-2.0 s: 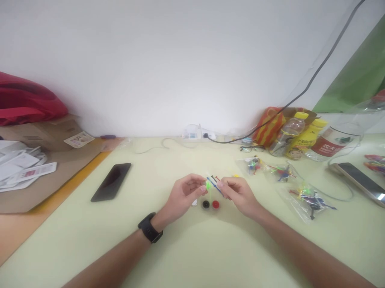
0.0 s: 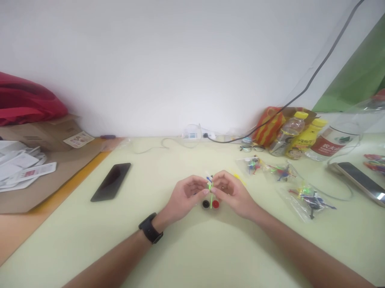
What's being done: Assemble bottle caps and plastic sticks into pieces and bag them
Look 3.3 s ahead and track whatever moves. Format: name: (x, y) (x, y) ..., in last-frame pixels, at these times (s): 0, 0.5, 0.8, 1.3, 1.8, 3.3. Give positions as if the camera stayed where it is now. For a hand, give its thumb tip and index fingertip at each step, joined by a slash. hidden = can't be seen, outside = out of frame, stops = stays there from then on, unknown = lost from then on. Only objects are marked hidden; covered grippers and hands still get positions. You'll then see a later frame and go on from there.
green bottle cap and stick: (211, 190) (229, 166) (228, 175) (225, 175) (225, 175) hidden
red bottle cap: (215, 204) (215, 204) (215, 204) (215, 204) (215, 204) (203, 183)
red plastic stick: (221, 183) (221, 183) (221, 183) (221, 183) (221, 183) (219, 173)
left hand: (210, 192)/(209, 186) (200, 183)/(201, 179) (198, 184)/(199, 181) (200, 185)/(200, 183) (198, 183)/(197, 182) (209, 190)/(207, 182)
right hand: (211, 189)/(214, 185) (230, 168)/(229, 167) (231, 176)/(229, 179) (229, 176)/(231, 180) (226, 181)/(227, 187) (221, 176)/(221, 177)

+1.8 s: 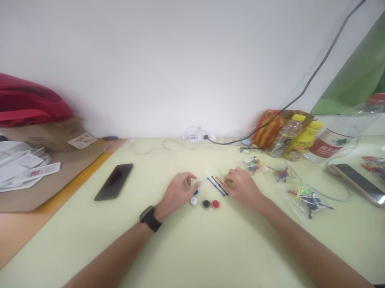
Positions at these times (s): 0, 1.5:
red bottle cap: (216, 204) (204, 183)
red plastic stick: (224, 185) (218, 172)
left hand: (199, 183)/(197, 182) (209, 189)/(208, 183)
right hand: (226, 182)/(227, 187) (221, 176)/(221, 178)

